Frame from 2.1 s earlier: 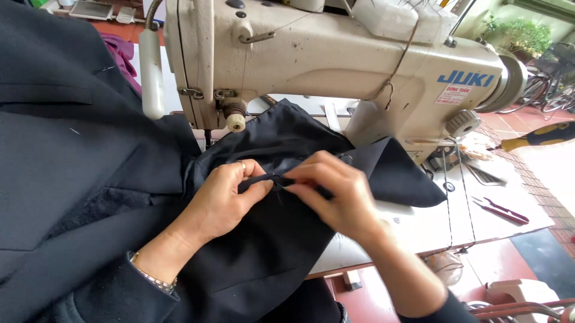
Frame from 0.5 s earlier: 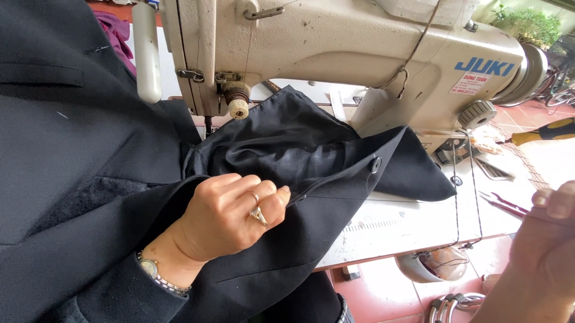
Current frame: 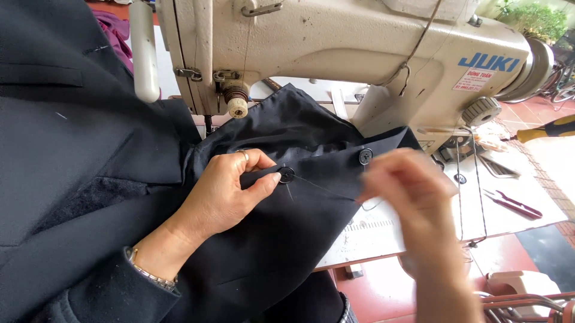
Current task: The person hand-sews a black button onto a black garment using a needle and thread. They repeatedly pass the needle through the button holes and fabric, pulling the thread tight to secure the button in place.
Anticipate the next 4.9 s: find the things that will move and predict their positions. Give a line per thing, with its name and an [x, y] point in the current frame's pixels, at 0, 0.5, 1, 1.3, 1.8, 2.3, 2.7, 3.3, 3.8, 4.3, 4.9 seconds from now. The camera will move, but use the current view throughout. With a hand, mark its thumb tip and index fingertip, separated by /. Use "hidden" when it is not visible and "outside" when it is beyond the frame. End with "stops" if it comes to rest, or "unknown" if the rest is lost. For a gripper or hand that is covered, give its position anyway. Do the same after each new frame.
sewing needle with black thread: [358, 200] [294, 185] [296, 186] [291, 184] [295, 184] [294, 186] [292, 186] [289, 185] [293, 177] hidden hidden
left hand: [278, 177]/[275, 179] [279, 177]/[272, 179] [282, 184]/[271, 179] [282, 186]/[273, 182] [282, 182]/[273, 178] [280, 182]/[271, 177] [281, 184]/[272, 178] [280, 185]/[273, 175] [284, 182]/[284, 190] [275, 165]/[253, 185] [274, 164]/[242, 187]
right hand: [374, 175]/[373, 181] [305, 193]/[299, 199] [310, 199]/[304, 205] [301, 193]/[301, 201] [303, 195]/[301, 202] [307, 203]/[306, 211] [304, 199]/[302, 208] [298, 189]/[301, 203] [297, 177]/[300, 176] [424, 79]/[417, 85] [529, 63]/[524, 73]

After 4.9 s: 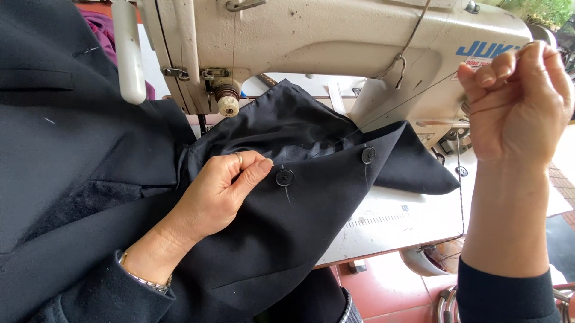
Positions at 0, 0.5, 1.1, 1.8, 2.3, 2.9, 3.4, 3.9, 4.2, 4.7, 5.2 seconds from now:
black suit jacket: [170, 176] [173, 178] [182, 178] [199, 176] [205, 173] [206, 170] [207, 168] [212, 165] [208, 166] [202, 168] [203, 166]
black four-hole button: [284, 177] [285, 179] [287, 180] [293, 180] [297, 177] [294, 182] [293, 179] [294, 178] [289, 179] stops
left hand: [269, 162]/[238, 185] [283, 182]/[284, 180] [279, 175]/[287, 181] [286, 177]/[289, 180] [304, 180]/[291, 169] [292, 184]/[295, 176] [291, 182]/[289, 187] [289, 183]/[292, 188] [285, 184]/[289, 194] [287, 189]/[288, 194] [288, 190]/[287, 197]
right hand: [528, 49]/[523, 61] [379, 96]/[381, 98] [294, 163]/[287, 164] [298, 170]/[292, 169] [300, 165]/[300, 168] [304, 167]/[306, 172] [306, 166]/[307, 172] [303, 170]/[304, 176] [298, 173]/[299, 177] [297, 173]/[300, 176] [300, 172]/[303, 174]

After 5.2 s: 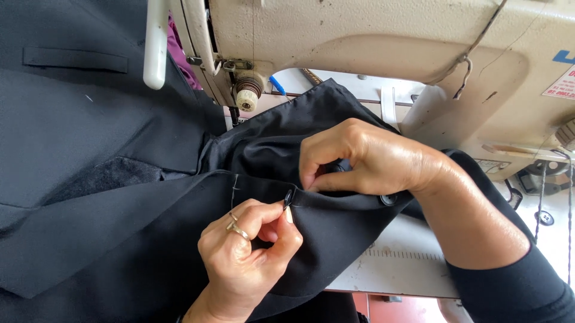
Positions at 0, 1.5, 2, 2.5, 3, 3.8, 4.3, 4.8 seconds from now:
black suit jacket: [197, 166] [171, 179] [168, 179] [172, 179] [156, 188] [181, 176] [175, 172] [175, 170]
black four-hole button: [288, 198] [287, 188] [288, 189] [292, 188] [305, 259] [301, 188] [296, 195] [296, 194]
sewing needle with black thread: hidden [293, 195] hidden hidden hidden [361, 205] hidden hidden
left hand: [287, 207]/[283, 215] [280, 168]/[240, 189] [267, 171]/[259, 190] [277, 188]/[292, 186] [293, 270]/[269, 293] [291, 188]/[295, 190] [296, 194]/[296, 193] [292, 189]/[284, 196]
right hand: [304, 189]/[309, 192] [298, 193]/[304, 202] [562, 192]/[536, 209] outside [323, 244]/[332, 238] [323, 221]/[337, 204] [298, 179]/[299, 198] [297, 188]/[312, 199]

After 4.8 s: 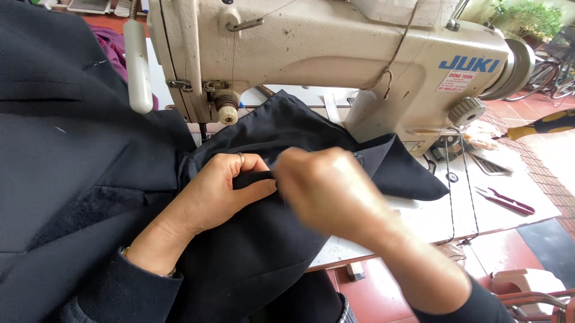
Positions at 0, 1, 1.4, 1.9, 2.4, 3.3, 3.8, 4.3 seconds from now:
sewing needle with black thread: hidden hidden hidden hidden [419, 100] [293, 190] [303, 186] [298, 190]
left hand: [280, 182]/[274, 189] [278, 182]/[268, 195] [282, 183]/[271, 195] [276, 184]/[286, 185] [278, 187]/[289, 192] [273, 183]/[282, 189] [278, 189]/[288, 185] [286, 192]/[293, 187]
right hand: [285, 179]/[298, 187] [295, 173]/[313, 184] [299, 176]/[315, 188] [352, 158]/[354, 163] [425, 103]/[426, 106] [309, 186]/[308, 190] [315, 183]/[318, 191] [304, 187]/[306, 191]

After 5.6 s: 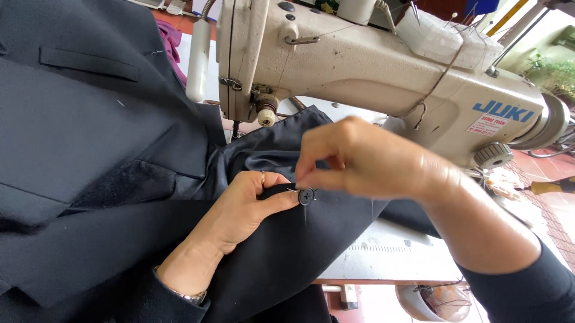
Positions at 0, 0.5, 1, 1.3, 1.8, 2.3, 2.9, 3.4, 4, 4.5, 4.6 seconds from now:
sewing needle with black thread: [301, 194] [272, 160] [299, 190] [314, 205] [381, 87] [315, 206] [323, 201] [303, 199] [298, 195] stops
left hand: [302, 195]/[301, 205] [301, 195]/[307, 201] [298, 193]/[302, 204] [299, 194]/[306, 198] [300, 197]/[307, 206] [301, 195]/[312, 199] [304, 201]/[313, 198] [302, 202]/[308, 202] [299, 200]/[309, 182] [300, 198]/[305, 201] [300, 197]/[310, 196]
right hand: [299, 183]/[300, 183] [277, 154]/[280, 162] [382, 76]/[380, 97] [329, 201]/[332, 209] [387, 102]/[390, 106] [330, 204]/[328, 208] [333, 199]/[336, 207] [324, 203]/[329, 209] [274, 188]/[270, 194] [293, 190]/[300, 190] [289, 186]/[300, 189]

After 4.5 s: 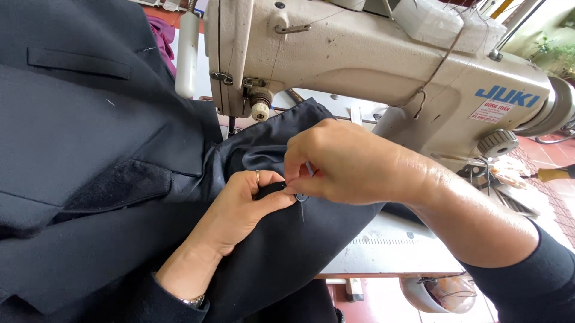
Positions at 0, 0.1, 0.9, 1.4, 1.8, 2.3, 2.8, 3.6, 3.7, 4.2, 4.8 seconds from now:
sewing needle with black thread: [291, 190] [293, 191] [307, 195] [317, 198] [316, 198] [311, 196] [297, 192] [300, 195] [301, 195] [298, 192] [285, 184]
left hand: [297, 196]/[302, 198] [297, 195]/[307, 193] [294, 196]/[298, 199] [295, 197]/[305, 195] [297, 198]/[306, 194] [298, 197]/[305, 196] [296, 192]/[288, 202] [296, 194]/[291, 203] [295, 193]/[298, 197] [297, 193]/[295, 201] [295, 192]/[299, 196]
right hand: [289, 188]/[297, 187] [285, 184]/[297, 186] [327, 182]/[331, 192] [329, 196]/[333, 202] [326, 197]/[331, 202] [318, 197]/[326, 202] [330, 219]/[334, 218] [271, 197]/[278, 196] [269, 191]/[278, 193] [295, 163]/[297, 166] [273, 156]/[284, 164]

